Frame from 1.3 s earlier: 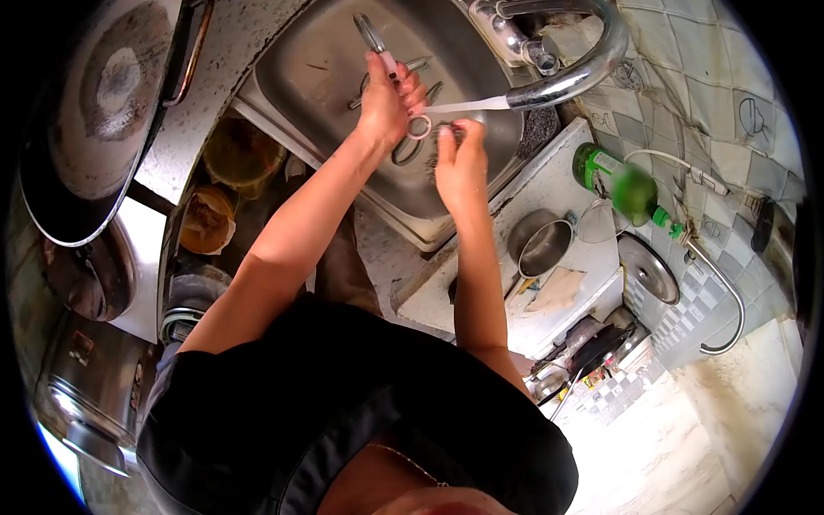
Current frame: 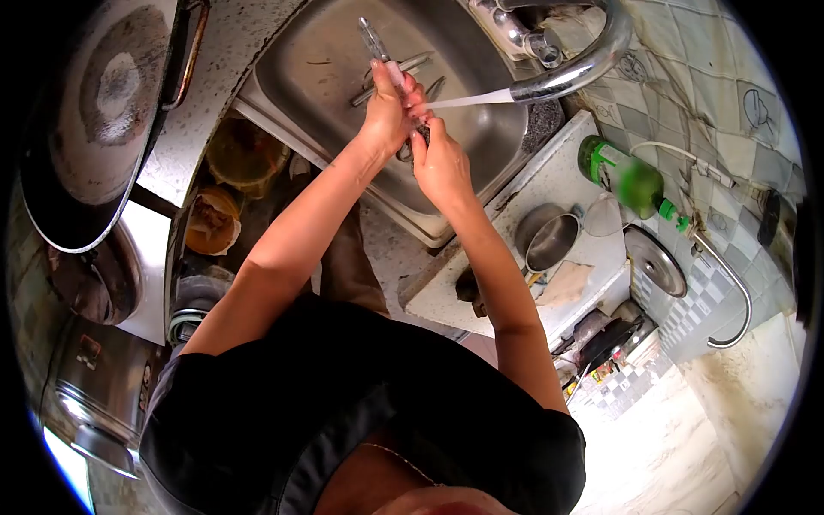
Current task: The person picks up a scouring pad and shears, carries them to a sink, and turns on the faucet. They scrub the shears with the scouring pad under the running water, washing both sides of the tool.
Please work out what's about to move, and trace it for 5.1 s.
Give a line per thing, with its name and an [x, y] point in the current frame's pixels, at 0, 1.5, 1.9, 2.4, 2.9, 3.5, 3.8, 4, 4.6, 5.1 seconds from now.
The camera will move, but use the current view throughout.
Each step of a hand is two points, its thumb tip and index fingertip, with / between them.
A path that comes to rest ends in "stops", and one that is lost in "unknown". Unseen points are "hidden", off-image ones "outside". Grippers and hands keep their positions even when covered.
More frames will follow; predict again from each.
pink-handled peeler: [394, 73] [389, 98] [394, 103] [400, 110] [404, 106] hidden hidden hidden [423, 122] [423, 115]
steel wool scouring pad: [422, 134] [440, 106] [462, 131] [454, 113] [459, 128] [480, 126] [482, 124] [480, 116] [471, 115] [477, 88]
left hand: [373, 57]/[408, 86] [427, 98]/[432, 88] [443, 106]/[436, 101] [436, 109]/[446, 98] [452, 111]/[461, 98] [446, 81]/[439, 94] [448, 86]/[441, 101] [463, 115]/[460, 97] [472, 107]/[459, 112] [464, 97]/[454, 108]
right hand: [416, 130]/[424, 122] [461, 76]/[457, 82] [476, 89]/[452, 94] [465, 94]/[471, 90] [483, 101]/[461, 94] [519, 117]/[484, 94] [493, 126]/[492, 101] [489, 118]/[491, 100] [455, 118]/[490, 94] [473, 86]/[486, 76]

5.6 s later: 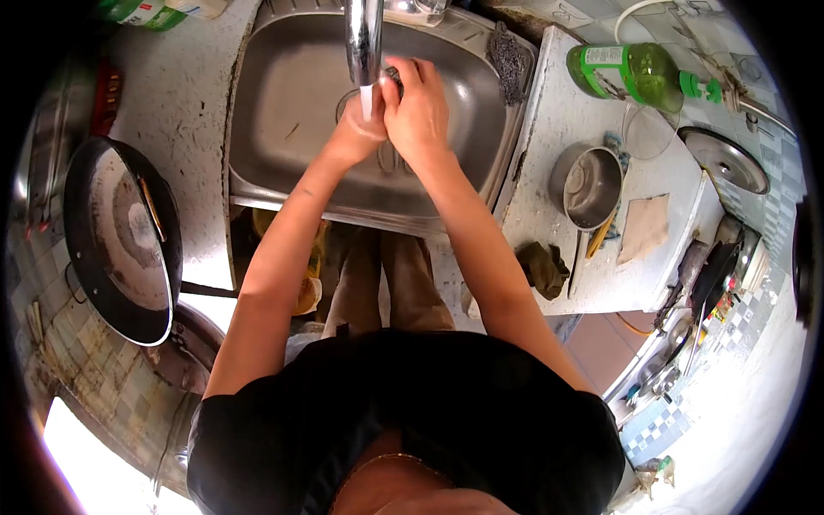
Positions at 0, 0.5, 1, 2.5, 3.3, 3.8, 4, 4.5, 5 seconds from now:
pink-handled peeler: [368, 126] [364, 119] [349, 138] [347, 152] [344, 148] [348, 159] [335, 155] [360, 152] [368, 175]
steel wool scouring pad: [394, 80] [404, 94] [398, 102] [418, 88] [405, 98] [397, 104] [395, 107] hidden hidden
left hand: [395, 93]/[391, 98] [380, 92]/[381, 89] [364, 98]/[370, 109] [349, 109]/[368, 108] [344, 103]/[359, 120] [336, 103]/[371, 127] [305, 97]/[355, 109] [314, 104]/[379, 116] [333, 113]/[388, 145]
right hand: [391, 75]/[397, 65] [402, 57]/[392, 61] [398, 65]/[393, 71] [404, 72]/[409, 71] [361, 66]/[368, 63] [377, 72]/[380, 75] [377, 76]/[391, 71] [351, 96]/[361, 93] [354, 77]/[355, 75]

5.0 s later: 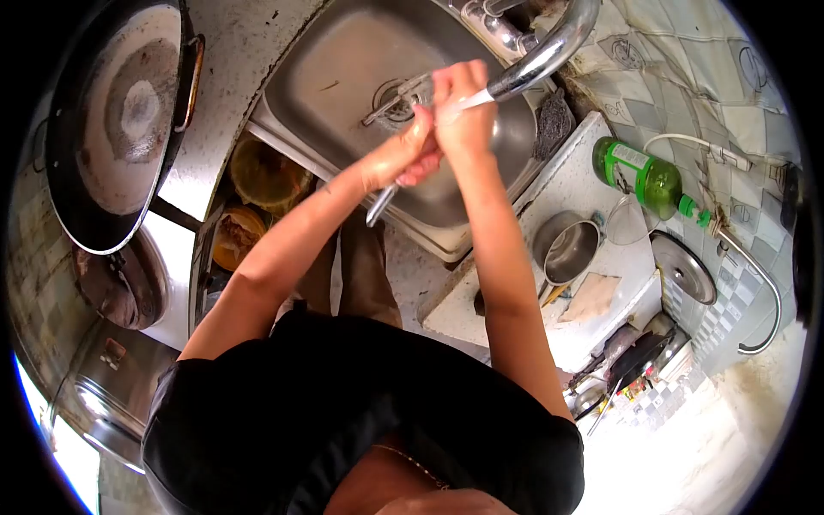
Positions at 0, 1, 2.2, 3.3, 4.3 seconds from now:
pink-handled peeler: [409, 165] [423, 149] [417, 160] [429, 156] hidden
steel wool scouring pad: hidden [489, 156] [457, 139] [477, 125] [527, 146]
left hand: [410, 94]/[437, 146] [446, 106]/[455, 106] [459, 116]/[449, 114] [466, 102]/[463, 99] [403, 86]/[400, 70]
right hand: [446, 74]/[447, 73] [512, 138]/[489, 120] [555, 153]/[528, 164] [508, 139]/[534, 118] [526, 143]/[537, 121]

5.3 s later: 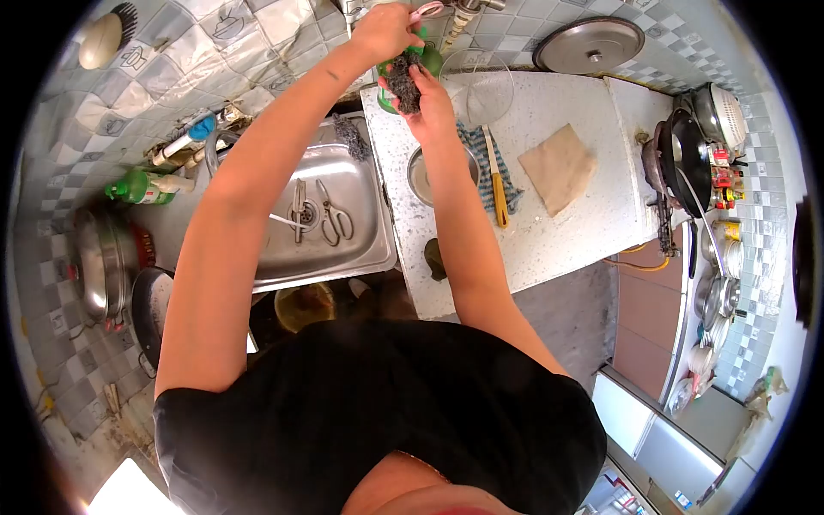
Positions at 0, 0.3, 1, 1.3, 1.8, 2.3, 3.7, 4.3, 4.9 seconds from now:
pink-handled peeler: [393, 30] [395, 24] [342, 84] [304, 234] [293, 259] [291, 246] [291, 232] [283, 221] [276, 216]
steel wool scouring pad: [403, 82] [402, 82] [388, 115] [316, 194] [274, 227] hidden hidden [288, 227] [287, 228]
left hand: [418, 40]/[410, 32] [415, 39]/[409, 27] [367, 62]/[360, 50] [293, 200]/[307, 197] [270, 230]/[289, 232] [287, 230]/[286, 224] [251, 229]/[283, 202] [257, 208]/[263, 200] [250, 204]/[257, 195]
right hand: [415, 63]/[402, 57] [414, 63]/[401, 55] [396, 95]/[383, 90] [313, 179]/[307, 168] [269, 224]/[263, 221] [282, 195]/[283, 194] [275, 233]/[275, 231] stops

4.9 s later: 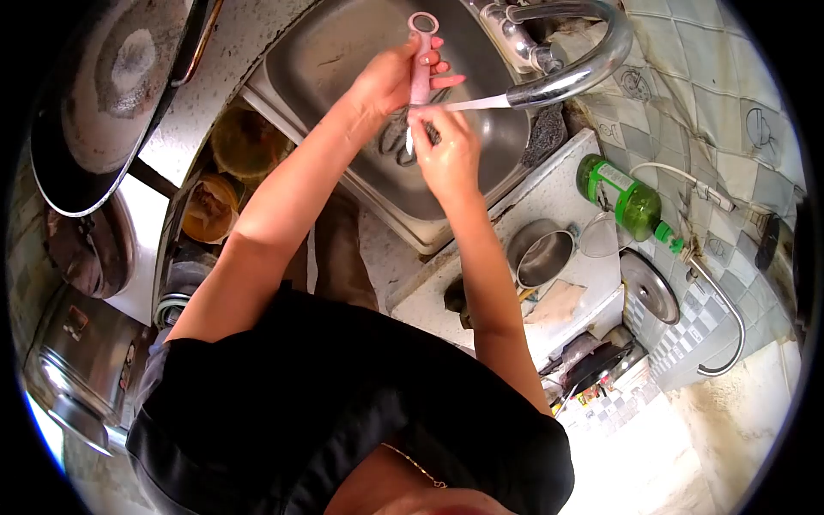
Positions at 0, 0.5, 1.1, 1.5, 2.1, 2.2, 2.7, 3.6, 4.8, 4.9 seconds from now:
pink-handled peeler: [418, 85] [417, 84] [425, 114] [415, 123] [416, 102] [418, 104] [406, 75] [415, 100] [417, 117] [403, 105]
steel wool scouring pad: [433, 133] [433, 125] [449, 99] [459, 84] [436, 120] [444, 96] [421, 155] [429, 112] [438, 87] [429, 109]
left hand: [416, 32]/[441, 42] [415, 38]/[447, 42] [410, 48]/[466, 70] [440, 71]/[447, 97] [415, 52]/[452, 65] [415, 51]/[453, 60] [396, 22]/[420, 37] [418, 53]/[445, 67] [410, 49]/[446, 63] [399, 39]/[431, 53]
right hand: [415, 122]/[418, 118] [419, 99]/[422, 94] [435, 85]/[441, 82] [455, 63]/[462, 58] [421, 95]/[425, 88] [428, 94]/[432, 85] [414, 146]/[411, 139] [418, 88]/[422, 86] [426, 73]/[432, 68] [419, 96]/[424, 92]

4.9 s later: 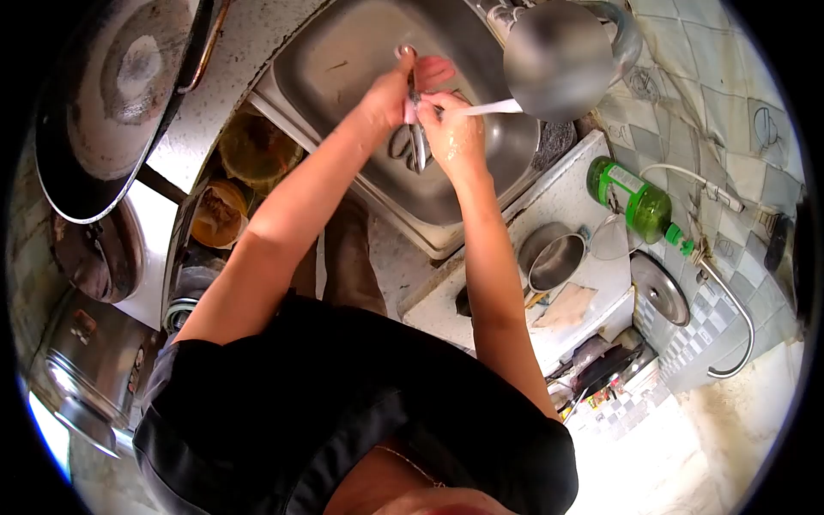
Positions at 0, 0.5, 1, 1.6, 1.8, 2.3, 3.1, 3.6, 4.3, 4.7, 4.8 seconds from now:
pink-handled peeler: [412, 109] [392, 68] stops
steel wool scouring pad: [439, 113] [469, 149] [449, 118] [461, 100] hidden hidden hidden [455, 125] [483, 163] [483, 162] [482, 155]
metal shears: [404, 142] [404, 142] [404, 142] [404, 142] [404, 142] [404, 142] [404, 142] [404, 142] [404, 142] [432, 123] [431, 119]
slim metal peeler: [397, 90] [397, 90] [466, 95] [462, 113] [455, 110] [461, 121] [469, 117] [442, 120] [368, 61] stops
left hand: [407, 42]/[439, 57] [402, 86]/[395, 68] [425, 101]/[429, 113] [426, 110]/[431, 121] [423, 113]/[423, 129] [429, 120]/[429, 134] [425, 122]/[429, 135] [402, 82]/[453, 109] [395, 95]/[388, 76] [421, 148]/[410, 123] [418, 144]/[407, 121]
right hand: [429, 101]/[434, 96] [468, 137]/[471, 132] [445, 102]/[451, 99] [468, 95]/[473, 93] [456, 98]/[459, 98] [471, 97]/[470, 92] [497, 94]/[496, 92] [444, 115]/[448, 116] [485, 149]/[488, 146] [485, 148]/[488, 146] [483, 139]/[485, 136]

